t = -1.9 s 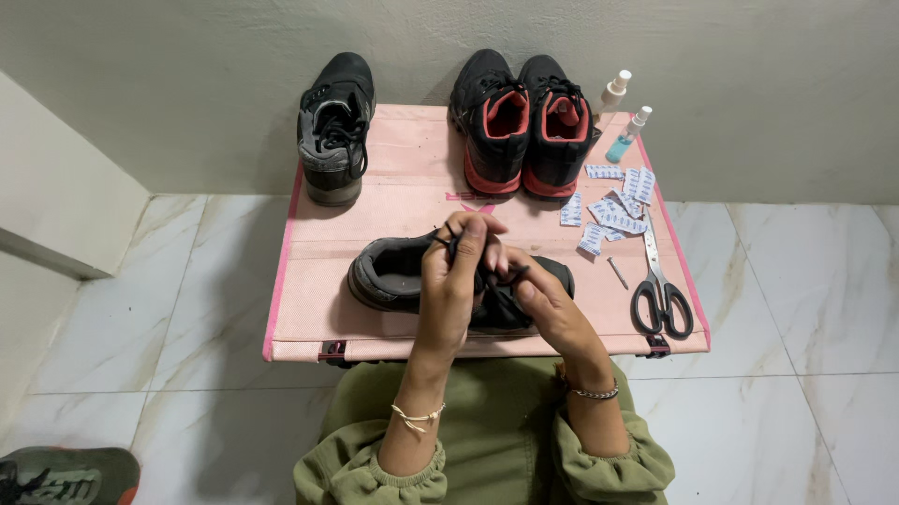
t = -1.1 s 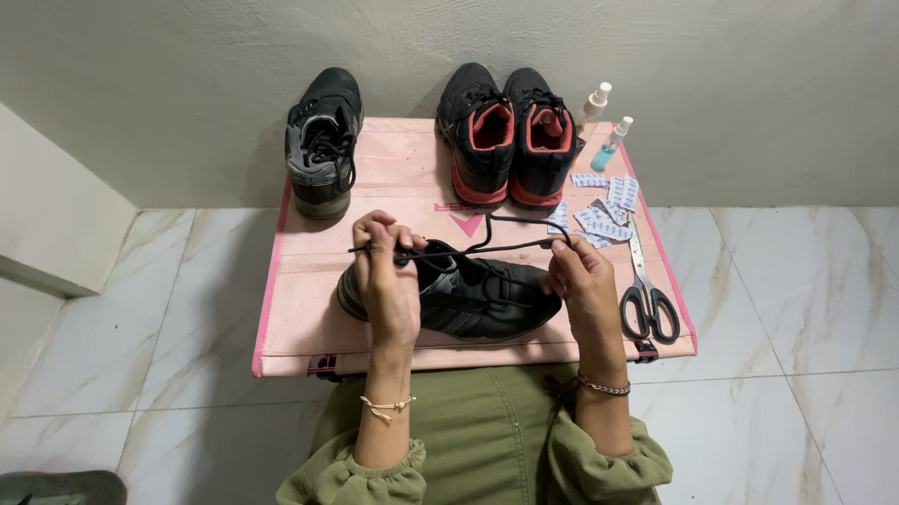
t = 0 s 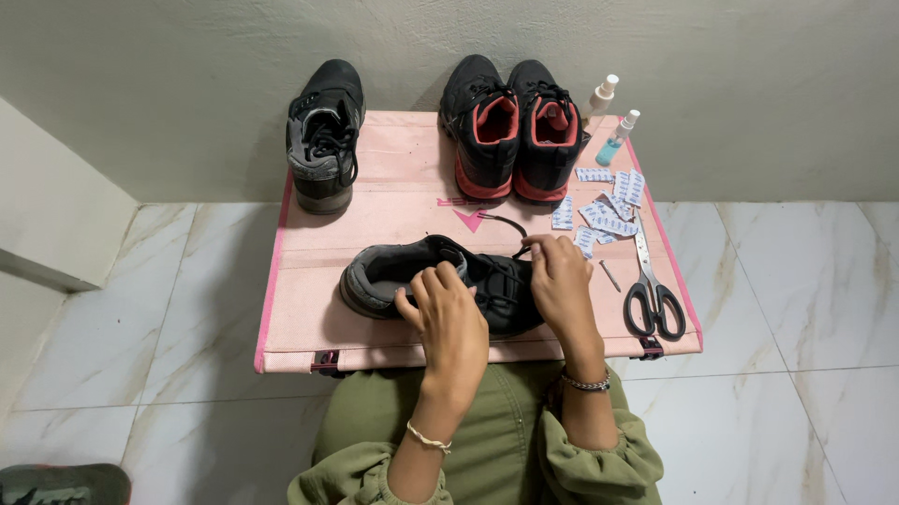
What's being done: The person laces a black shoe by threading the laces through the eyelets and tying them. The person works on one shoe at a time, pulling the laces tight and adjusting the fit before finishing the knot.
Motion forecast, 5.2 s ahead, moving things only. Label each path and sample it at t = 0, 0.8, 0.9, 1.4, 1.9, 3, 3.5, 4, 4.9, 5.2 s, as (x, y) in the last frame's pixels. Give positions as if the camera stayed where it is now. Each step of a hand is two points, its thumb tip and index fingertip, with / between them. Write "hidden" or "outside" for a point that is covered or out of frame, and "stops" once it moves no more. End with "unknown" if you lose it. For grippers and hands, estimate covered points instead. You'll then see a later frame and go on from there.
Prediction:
black shoe with grey lining: (449, 285) (443, 263) (444, 261) (446, 242) (441, 240) (449, 248) (458, 266) stops
black shoelace: (503, 264) (469, 311) (468, 311) (471, 298) (518, 288) (458, 266) (476, 283) (461, 290) (405, 282) (431, 268)
left hand: (471, 288)/(455, 282) (445, 250)/(438, 225) (442, 246)/(400, 216) (423, 242)/(415, 215) (544, 331)/(522, 293) (414, 266)/(414, 267) (448, 287)/(445, 292) (427, 268)/(429, 275) (322, 253)/(341, 238) (336, 240)/(350, 217)
right hand: (534, 247)/(522, 245) (457, 294)/(476, 307) (450, 293)/(474, 306) (471, 258)/(483, 264) (556, 238)/(545, 230) (488, 260)/(486, 254) (502, 265)/(497, 253) (465, 252)/(483, 237) (491, 300)/(481, 273) (535, 247)/(523, 267)

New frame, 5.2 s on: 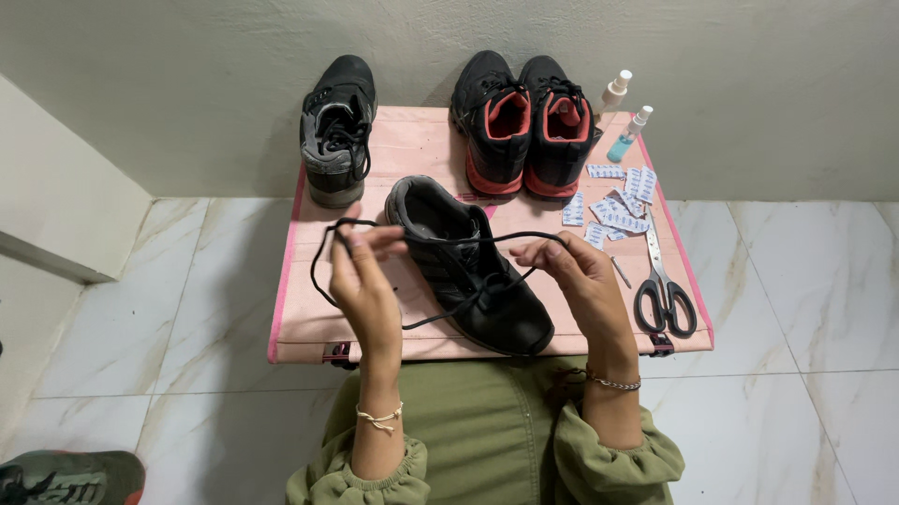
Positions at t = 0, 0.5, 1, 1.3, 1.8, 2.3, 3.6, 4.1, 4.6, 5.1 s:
black shoelace: (442, 262) (480, 263) (480, 261) (476, 267) (479, 274) (476, 283) (475, 294) stops
left hand: (350, 232)/(364, 211) (496, 271)/(484, 258) (499, 261)/(495, 262) (444, 237)/(457, 243) (483, 245)/(510, 250) (531, 289)/(539, 294) (467, 280)/(455, 294) (466, 286)/(463, 304) stops
right hand: (547, 241)/(534, 262) (522, 261)/(501, 269) (549, 256)/(534, 226) (536, 251)/(517, 259) (507, 277)/(491, 274) (520, 272)/(495, 260) (501, 290)/(495, 284) (499, 295)/(486, 285) stops

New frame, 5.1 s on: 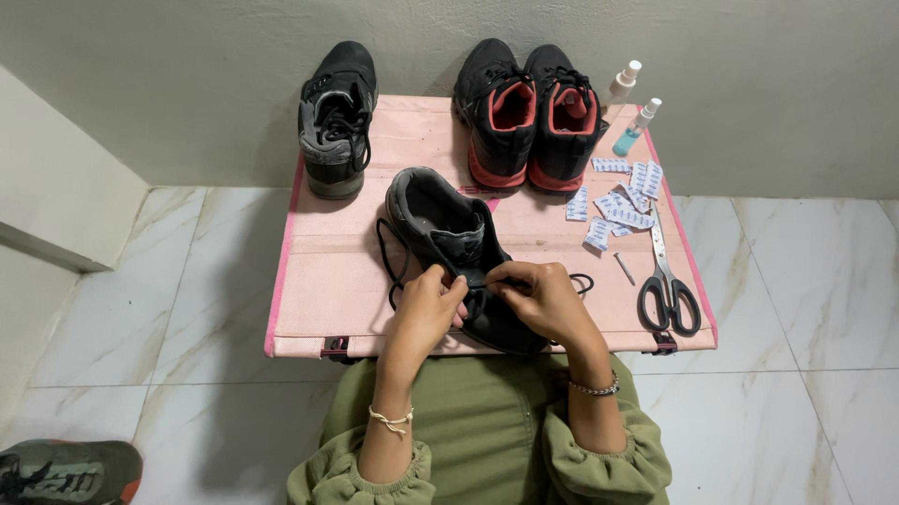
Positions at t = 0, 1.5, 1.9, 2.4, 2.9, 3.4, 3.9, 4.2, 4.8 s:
black shoelace: (475, 292) (477, 293) (476, 293) (477, 293) (475, 294) (473, 294) (445, 294) (466, 291) (440, 291)
left hand: (467, 281)/(464, 299) (468, 282)/(465, 298) (469, 282)/(466, 297) (468, 280)/(465, 297) (459, 295)/(454, 291) (459, 287)/(455, 290) (396, 243)/(402, 242) (458, 298)/(450, 292) (460, 289)/(440, 271)
right hand: (496, 291)/(484, 282) (495, 285)/(486, 278) (494, 283)/(485, 276) (492, 284)/(484, 277) (489, 284)/(481, 276) (487, 279)/(479, 272) (507, 265)/(501, 247) (509, 260)/(507, 240) (516, 259)/(515, 229)

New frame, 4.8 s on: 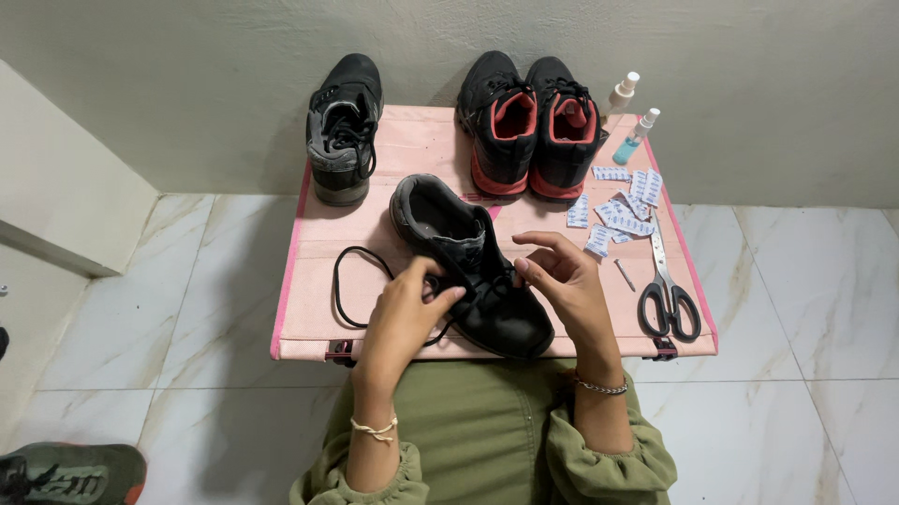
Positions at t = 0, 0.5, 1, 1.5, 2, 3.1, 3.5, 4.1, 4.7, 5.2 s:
black shoelace: (442, 295) (448, 297) (436, 293) (444, 294) (445, 294) (449, 289) (452, 268) (431, 265) (452, 280) (435, 276)
left hand: (462, 292)/(443, 275) (460, 302)/(460, 301) (375, 238)/(382, 253) (458, 302)/(452, 304) (449, 300)/(452, 295) (484, 290)/(493, 274) (422, 245)/(448, 253) (329, 244)/(347, 241) (508, 299)/(476, 244) (378, 240)/(410, 235)
right hand: (517, 262)/(516, 234) (518, 260)/(507, 243) (500, 292)/(493, 273) (496, 296)/(490, 284) (488, 290)/(484, 280) (495, 277)/(493, 288) (495, 262)/(501, 233) (531, 249)/(539, 255) (494, 271)/(491, 270) (486, 288)/(498, 225)

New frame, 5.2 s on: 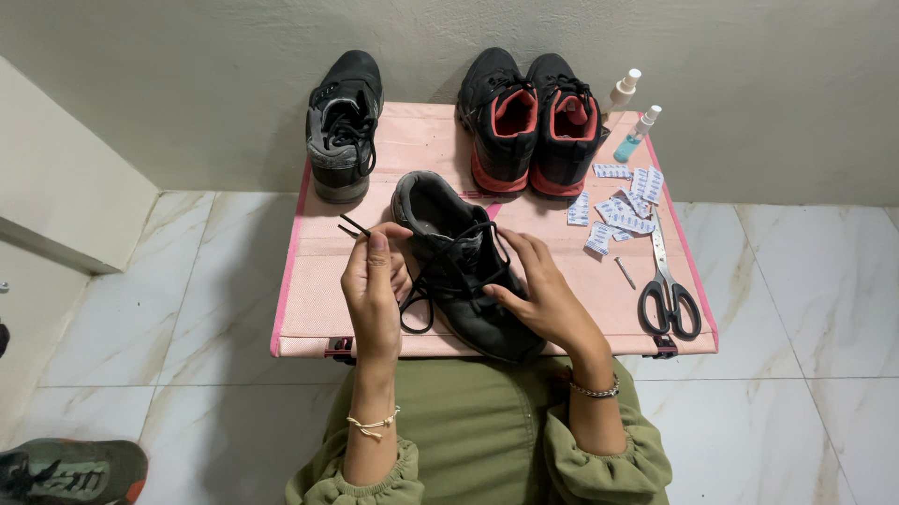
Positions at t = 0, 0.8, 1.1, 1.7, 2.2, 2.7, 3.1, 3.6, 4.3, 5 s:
black shoelace: (433, 274) (432, 287) (421, 289) (420, 290) (411, 293) (496, 268) (488, 276) (513, 265) (510, 264) (486, 280)
left hand: (376, 237)/(408, 232) (480, 266)/(494, 262) (475, 277)/(470, 278) (480, 274)/(479, 279) (483, 276)/(481, 276) (453, 254)/(457, 248) (438, 256)/(442, 249) (428, 281)/(441, 263) (455, 294)/(445, 291) (459, 291)/(455, 291)
right hand: (485, 286)/(497, 223) (430, 402)/(449, 402) (499, 302)/(483, 306) (496, 280)/(498, 259) (495, 283)/(494, 266) (578, 232)/(570, 233) (505, 283)/(509, 268) (634, 228)/(622, 238) (619, 233)/(623, 227) (495, 275)/(492, 252)

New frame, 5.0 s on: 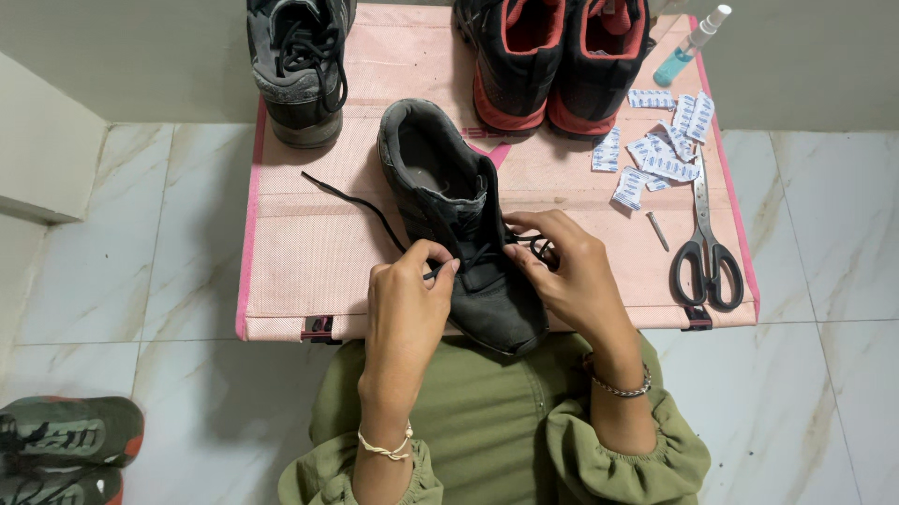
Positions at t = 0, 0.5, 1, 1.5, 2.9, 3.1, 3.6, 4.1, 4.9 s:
black shoelace: (492, 252) (485, 257) (474, 259) (463, 250) (472, 270) (421, 337) (483, 268) (498, 264) (496, 263)
left hand: (458, 266)/(453, 264) (447, 264)/(454, 264) (431, 252)/(443, 305) (416, 239)/(430, 276) (471, 343)/(437, 202) (298, 237)/(327, 204) (469, 235)/(473, 225) (490, 224)/(486, 211) (488, 225)/(475, 210)
right hand: (504, 247)/(501, 217) (514, 243)/(519, 242) (509, 238)/(508, 209) (446, 276)/(442, 254) (495, 286)/(476, 289) (447, 347)/(448, 359) (486, 250)/(507, 220) (516, 234)/(516, 222) (511, 236)/(512, 222)

